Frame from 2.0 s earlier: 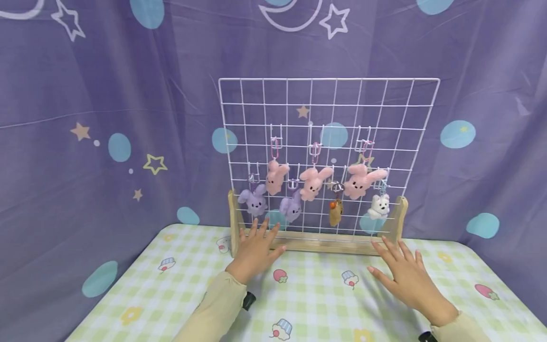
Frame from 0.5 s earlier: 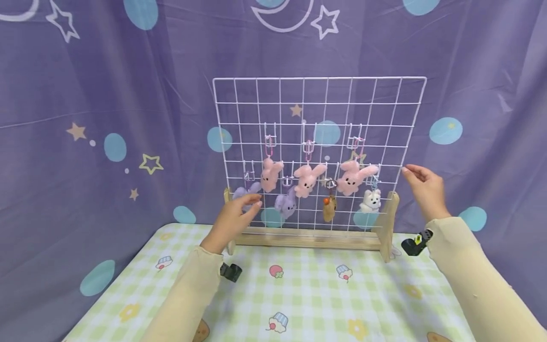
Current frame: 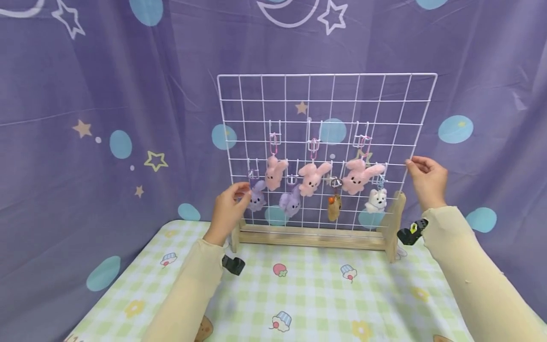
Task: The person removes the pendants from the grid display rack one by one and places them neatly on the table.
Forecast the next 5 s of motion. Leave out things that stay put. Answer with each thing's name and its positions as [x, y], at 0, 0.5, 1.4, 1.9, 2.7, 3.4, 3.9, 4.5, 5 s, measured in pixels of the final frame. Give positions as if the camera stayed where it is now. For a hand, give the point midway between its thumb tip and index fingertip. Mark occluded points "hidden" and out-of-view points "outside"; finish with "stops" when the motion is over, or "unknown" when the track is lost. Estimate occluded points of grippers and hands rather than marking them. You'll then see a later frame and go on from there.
purple plush bunny pendant: [256, 198] [256, 198] [256, 198] [256, 198] [260, 198] [260, 198] [257, 198] [257, 200] [262, 213]
left hand: [244, 188] [242, 183] [242, 182] [243, 182] [242, 175] [244, 173] [239, 173] [240, 173] [244, 186]

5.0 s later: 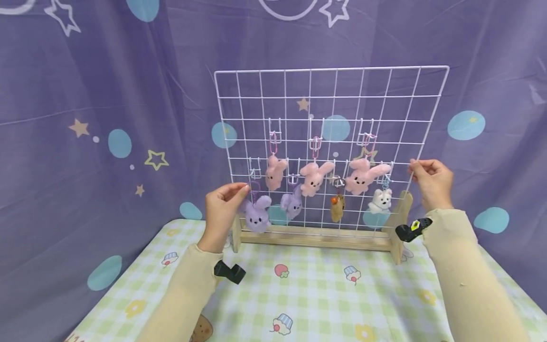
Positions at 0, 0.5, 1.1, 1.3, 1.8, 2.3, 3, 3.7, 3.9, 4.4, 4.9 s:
purple plush bunny pendant: [257, 216] [265, 243] [276, 281] [282, 298] [289, 303] [290, 297] [289, 290] stops
left hand: [242, 186] [251, 217] [263, 255] [269, 268] [276, 276] [280, 266] [278, 258] [273, 246] [266, 230] [260, 180] [258, 157]

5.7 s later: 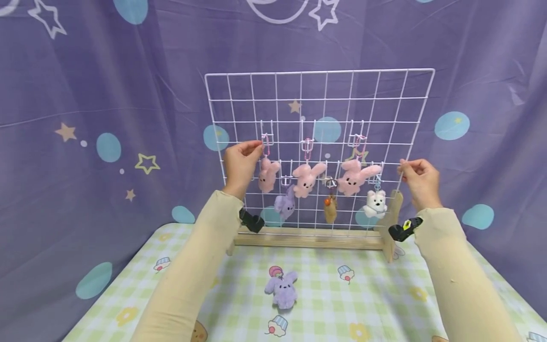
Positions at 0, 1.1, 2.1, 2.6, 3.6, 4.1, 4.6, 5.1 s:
pink plush bunny pendant: [268, 175] [259, 172] [273, 209] [285, 236] [306, 296] [307, 295] [311, 288] [308, 284]
left hand: [257, 144] [250, 134] [268, 172] [280, 205] [304, 265] [303, 269] [306, 256] [302, 252]

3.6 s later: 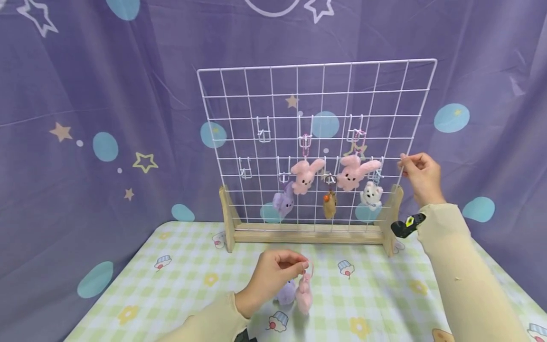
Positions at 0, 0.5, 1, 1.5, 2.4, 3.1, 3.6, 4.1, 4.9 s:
pink plush bunny pendant: [304, 294] [306, 294] [309, 287] [307, 283] stops
left hand: [302, 264] [301, 268] [305, 255] [301, 250] [293, 249] [294, 232] [294, 194] [296, 173] [295, 148]

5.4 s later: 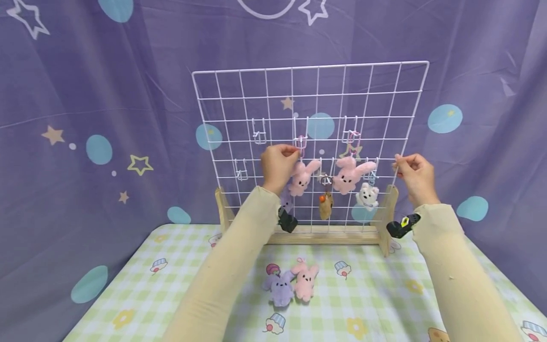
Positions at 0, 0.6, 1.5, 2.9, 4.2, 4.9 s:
pink plush bunny pendant: [302, 178] [298, 176] [300, 165] [311, 208] [330, 278] [335, 308]
left hand: [293, 150] [291, 148] [290, 135] [307, 178] [330, 255] [336, 283]

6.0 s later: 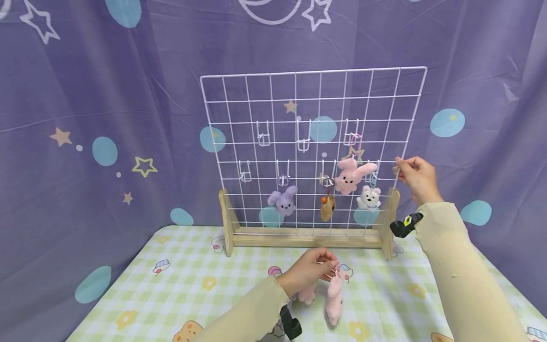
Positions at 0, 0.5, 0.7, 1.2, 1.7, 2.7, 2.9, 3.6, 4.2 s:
pink plush bunny pendant: [334, 299] [334, 297] [339, 297] [339, 297] [345, 294] stops
left hand: [331, 264] [330, 260] [326, 258] [330, 255] [320, 249] [333, 174] [335, 165] [348, 142] [347, 139]

